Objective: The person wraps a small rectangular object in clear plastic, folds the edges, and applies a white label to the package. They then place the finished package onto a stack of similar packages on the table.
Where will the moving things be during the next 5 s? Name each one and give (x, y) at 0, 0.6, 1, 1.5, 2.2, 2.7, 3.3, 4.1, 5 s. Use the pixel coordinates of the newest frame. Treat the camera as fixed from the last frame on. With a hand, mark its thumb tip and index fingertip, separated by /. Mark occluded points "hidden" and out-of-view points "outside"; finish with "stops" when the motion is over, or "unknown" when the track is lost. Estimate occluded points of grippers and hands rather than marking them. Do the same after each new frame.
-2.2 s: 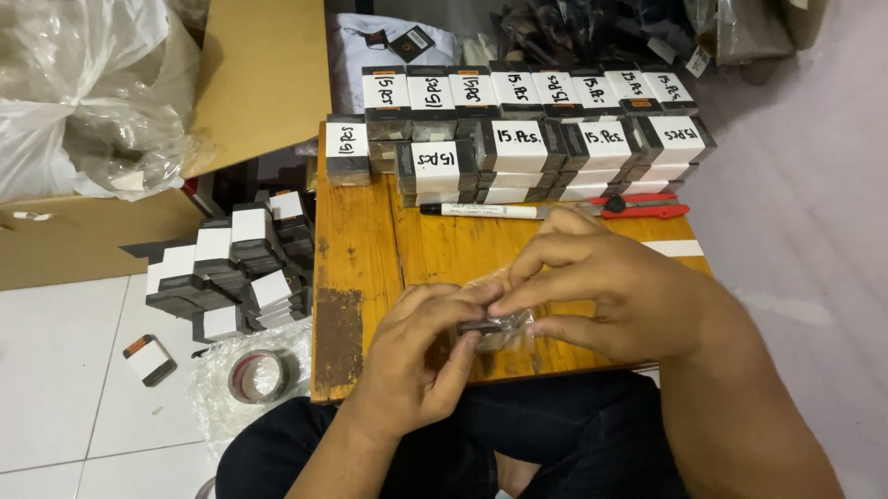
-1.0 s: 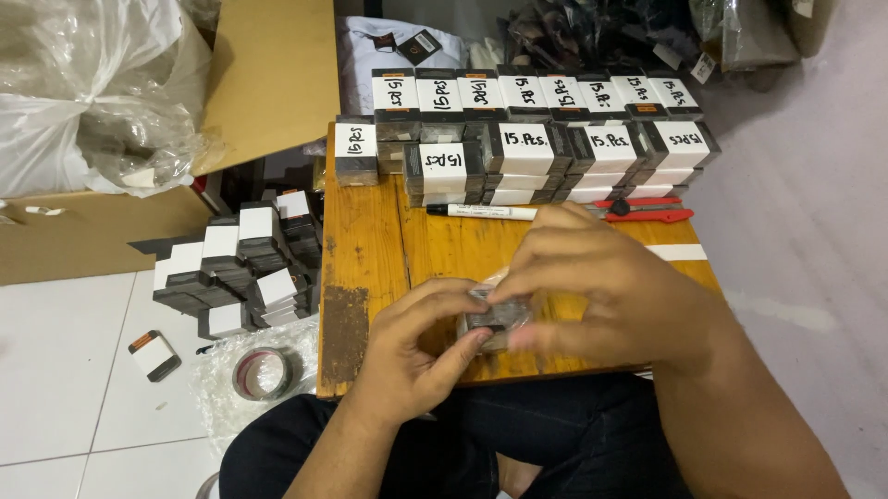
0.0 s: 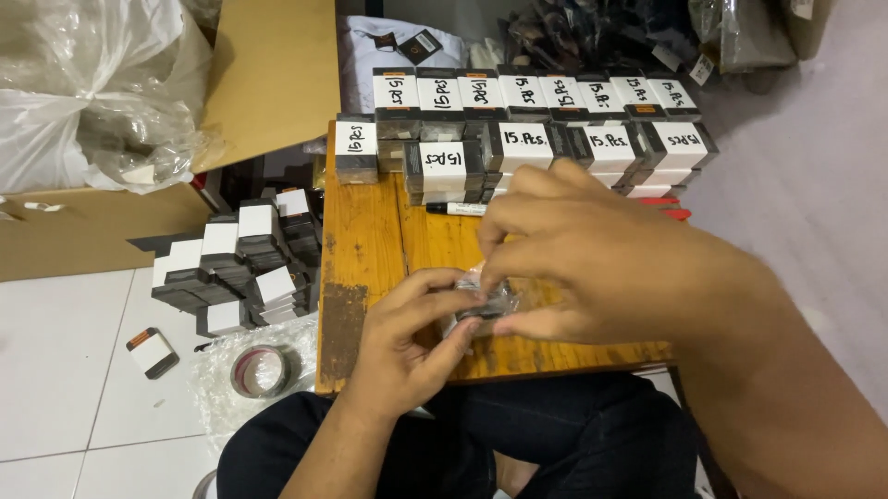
left hand: (477, 320)/(485, 298) (477, 322)/(483, 294) (472, 322)/(489, 298) (475, 322)/(491, 302) (478, 324)/(498, 299) (476, 321)/(498, 301) (478, 329)/(498, 299) (478, 330)/(503, 303) (469, 331)/(501, 312)
right hand: (501, 340)/(494, 302) (503, 304)/(496, 307) (527, 254)/(483, 226) (507, 267)/(504, 271) (514, 316)/(526, 296) (510, 316)/(512, 296) (516, 318)/(509, 301) (490, 291)/(494, 272) (514, 329)/(508, 301)

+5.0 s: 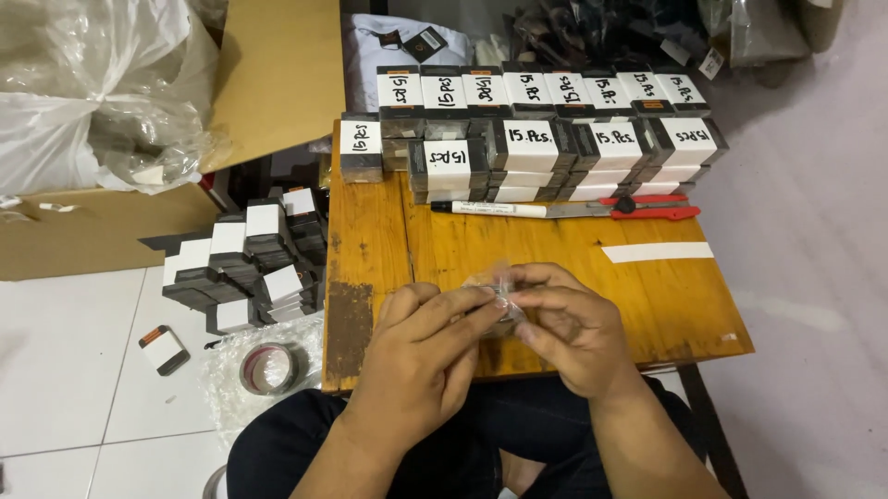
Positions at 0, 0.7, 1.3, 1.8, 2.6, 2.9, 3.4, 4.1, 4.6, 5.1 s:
left hand: (473, 330)/(505, 312) (506, 351)/(496, 321) (494, 334)/(494, 322) (488, 331)/(490, 319) (493, 331)/(496, 322) (494, 337)/(491, 331) (493, 336)/(488, 335) (490, 333)/(496, 314) (490, 316)/(490, 311) (497, 313)/(490, 293)
right hand: (519, 328)/(513, 300) (501, 334)/(510, 299) (525, 325)/(517, 319) (500, 307)/(523, 275) (511, 332)/(537, 309) (511, 334)/(518, 309) (501, 335)/(502, 313) (503, 329)/(496, 313) (505, 317)/(498, 312) (495, 317)/(500, 263)

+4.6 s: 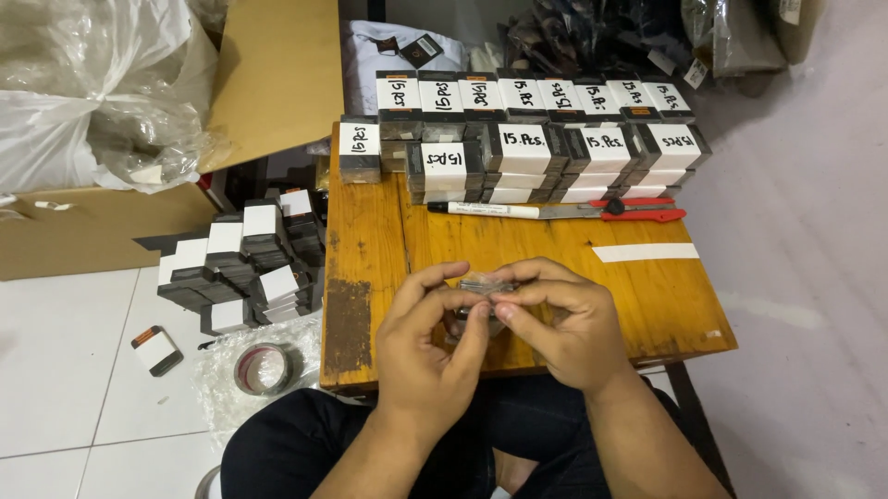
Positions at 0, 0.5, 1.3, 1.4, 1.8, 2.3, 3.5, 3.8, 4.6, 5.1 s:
left hand: (485, 306)/(485, 301) (492, 305)/(485, 287) (486, 295)/(486, 288) (484, 296)/(487, 288) (484, 292)/(484, 287) (484, 319)/(479, 286) (482, 308)/(485, 298) (481, 308)/(483, 300) (484, 324)/(487, 310) (478, 320)/(486, 309)
right hand: (499, 309)/(493, 304) (490, 309)/(495, 257) (489, 298)/(485, 281) (498, 327)/(493, 256) (491, 300)/(488, 283) (488, 295)/(489, 287) (494, 314)/(480, 303) (491, 312)/(481, 308) (488, 318)/(495, 316) (625, 248)/(614, 242)

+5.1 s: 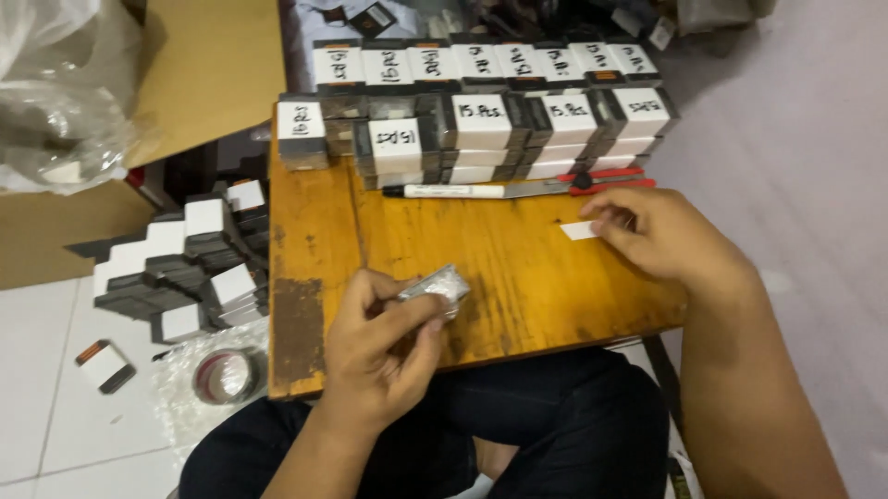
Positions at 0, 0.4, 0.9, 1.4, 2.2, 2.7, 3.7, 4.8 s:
right hand: (596, 224)/(584, 218) (568, 237)/(561, 231) (568, 238)/(563, 235) (567, 237)/(564, 233) (568, 236)/(559, 227) (580, 229)/(558, 220) (583, 227)/(586, 230) (584, 227)/(580, 234)

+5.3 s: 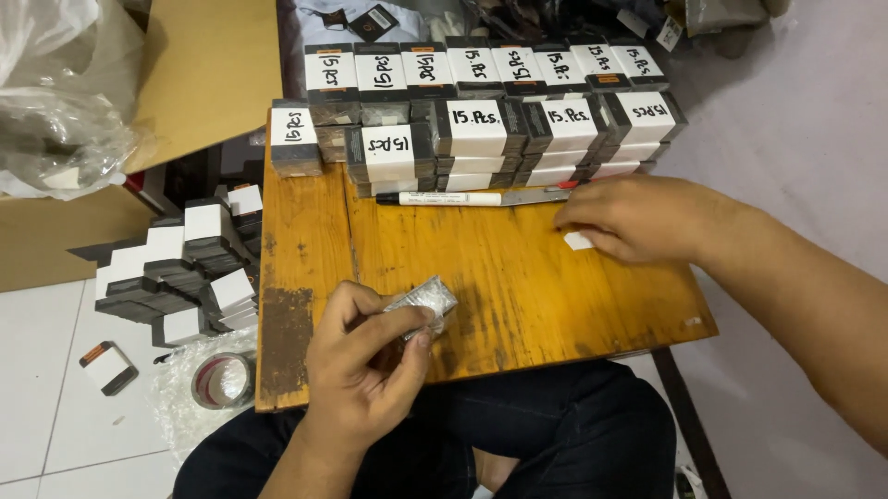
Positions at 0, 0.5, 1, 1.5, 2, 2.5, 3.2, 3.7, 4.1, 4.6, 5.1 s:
plastic-wrapped dark card pack with white 15 pcs band: (422, 306) (423, 309) (418, 307) (406, 312) (400, 318) (402, 322) (409, 319) (410, 322) (458, 323) (468, 325) (451, 332)
small white adhesive label: hidden hidden (573, 196) (429, 305) (423, 308) (429, 308) (424, 306) (424, 304) hidden hidden hidden
left hand: (427, 331)/(428, 314) (430, 334)/(432, 315) (434, 327)/(427, 319) (440, 331)/(427, 317) (438, 330)/(422, 320) (434, 335)/(412, 306) (431, 336)/(406, 307) (437, 333)/(403, 305) (474, 364)/(452, 288) (443, 369)/(438, 266) (403, 319)/(413, 280)
right hand: (581, 234)/(553, 226) (574, 239)/(582, 239) (578, 212)/(589, 210) (437, 303)/(463, 309) (428, 304)/(452, 311) (436, 313)/(452, 317) (432, 304)/(452, 309) (440, 309)/(441, 293) (543, 267)/(494, 288) (502, 368)/(490, 267) (491, 388)/(474, 256)

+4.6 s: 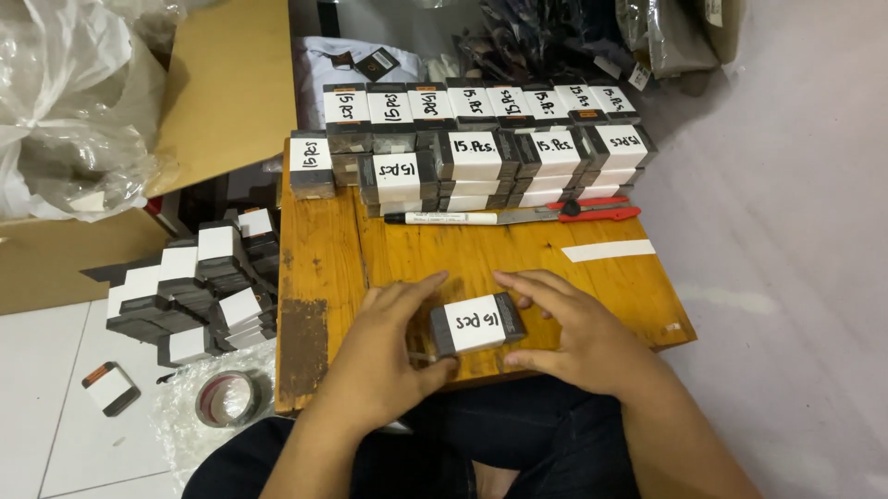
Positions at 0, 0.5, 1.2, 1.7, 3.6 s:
plastic-wrapped dark card pack with white 15 pcs band: (476, 324) (461, 330) (448, 321) (418, 272) (392, 144)
left hand: (452, 367)/(447, 274) (416, 322)/(423, 288) (441, 365)/(426, 288) (406, 321)/(363, 246) (408, 316)/(384, 254)
right hand: (506, 366)/(492, 275) (496, 383)/(479, 265) (480, 350)/(451, 290) (425, 299)/(394, 250) unknown

